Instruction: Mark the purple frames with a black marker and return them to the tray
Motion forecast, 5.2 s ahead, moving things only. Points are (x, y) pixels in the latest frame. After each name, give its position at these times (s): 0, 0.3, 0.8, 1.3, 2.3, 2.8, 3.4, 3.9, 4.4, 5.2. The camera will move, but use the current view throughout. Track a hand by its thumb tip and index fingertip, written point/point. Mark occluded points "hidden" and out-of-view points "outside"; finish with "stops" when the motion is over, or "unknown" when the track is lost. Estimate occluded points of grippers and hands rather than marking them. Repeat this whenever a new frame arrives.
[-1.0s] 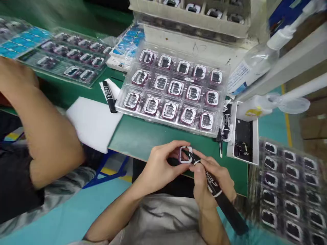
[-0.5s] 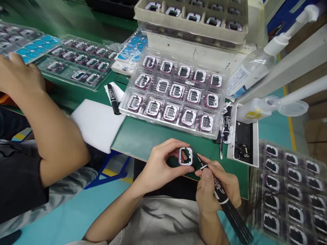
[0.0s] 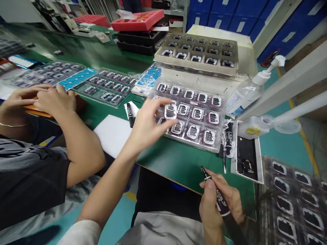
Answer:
black marker: (222, 206) (221, 204) (221, 208) (219, 205) (216, 200) (210, 201) (210, 201) (212, 202) (211, 200) (214, 205)
purple frame with white face: (183, 110) (183, 110) (184, 109) (180, 155) (189, 168) stops
left hand: (177, 122)/(173, 105) (173, 107)/(173, 95) (188, 112)/(185, 107) (189, 158)/(182, 148) (191, 174)/(199, 161) (191, 174)/(199, 162) (191, 174)/(197, 163) (190, 175)/(196, 161) (189, 175)/(196, 161) (194, 181)/(195, 160)

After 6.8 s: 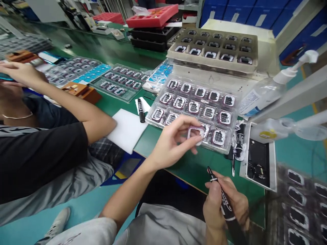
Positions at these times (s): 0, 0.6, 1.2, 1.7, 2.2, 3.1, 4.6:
black marker: hidden (223, 202) (222, 200) (215, 202) (215, 202) (216, 202) (230, 215)
purple frame with white face: (196, 135) (194, 165) (194, 166) (193, 166) (194, 167) (193, 166) (207, 121)
left hand: (205, 138)/(201, 128) (194, 171)/(201, 160) (194, 170)/(201, 161) (196, 170)/(200, 161) (195, 171)/(200, 162) (194, 173)/(200, 160) (208, 130)/(212, 110)

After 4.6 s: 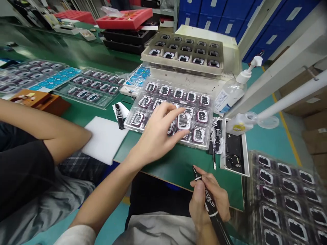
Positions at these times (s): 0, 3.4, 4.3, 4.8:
black marker: (211, 206) hidden hidden (205, 201)
purple frame with white face: (184, 121) (186, 113) stops
purple frame with white face: (202, 116) (175, 163) (172, 162) (181, 166)
left hand: (186, 129)/(188, 110) (174, 172)/(187, 162) (176, 170)/(178, 157) (183, 172)/(188, 159)

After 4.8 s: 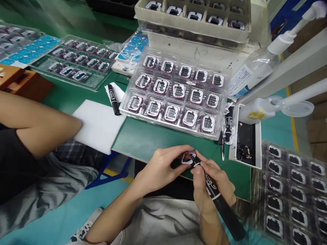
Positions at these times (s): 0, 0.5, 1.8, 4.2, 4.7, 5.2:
black marker: (217, 197) (216, 194) (212, 197) (225, 192) (226, 197) (225, 202)
purple frame with white face: (188, 158) (187, 158) (186, 158) (213, 100) stops
purple frame with white face: (150, 62) (150, 62) (150, 62) (153, 57) (147, 40) (186, 151)
left hand: (189, 163)/(195, 150) (189, 163)/(194, 151) (190, 164)/(194, 151) (157, 63)/(156, 64) (169, 58)/(154, 61) (197, 164)/(196, 141)
right hand: (193, 168)/(197, 163) (193, 166)/(196, 163) (192, 164)/(192, 163) (217, 174)/(208, 175) (215, 172)/(208, 174) (204, 172)/(211, 171)

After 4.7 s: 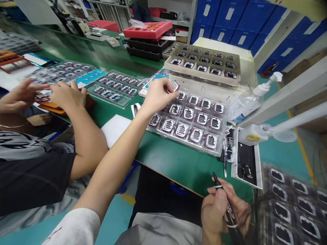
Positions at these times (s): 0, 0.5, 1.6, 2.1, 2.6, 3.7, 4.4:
black marker: (228, 213) (226, 215) (218, 201) (220, 202) (218, 201) (210, 200) (213, 200)
purple frame with white face: (173, 86) (192, 163) (193, 168) (190, 165) (194, 166) stops
left hand: (183, 93)/(172, 94) (201, 177)/(200, 156) (197, 177)/(198, 167) (193, 183)/(199, 157) (196, 178)/(199, 162) (193, 175)/(196, 166) (193, 176)/(196, 166)
right hand: (217, 187)/(211, 190) (208, 185)/(214, 184) (197, 175)/(200, 174) (199, 176)/(204, 173) (197, 176)/(201, 171) (196, 173)/(197, 169) (197, 173)/(198, 171)

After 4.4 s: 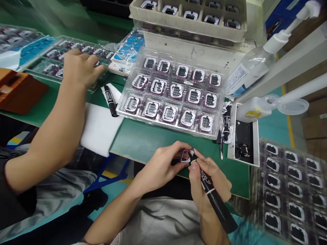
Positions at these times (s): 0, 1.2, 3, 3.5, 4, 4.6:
black marker: (211, 192) (211, 191) (215, 193) (216, 187) (217, 187) (212, 194)
purple frame with white face: (186, 156) (186, 156) (147, 58) stops
purple frame with white face: (164, 67) (164, 67) (164, 67) (167, 64) (165, 110) (186, 157)
left hand: (187, 163)/(191, 152) (187, 163)/(191, 151) (149, 64)/(150, 46) (170, 71)/(166, 74) (184, 122)/(172, 101) (188, 164)/(191, 152)
right hand: (191, 162)/(192, 161) (191, 161)/(193, 161) (201, 168)/(199, 170) (202, 166)/(201, 164) (201, 168)/(200, 166) (190, 165)/(193, 164)

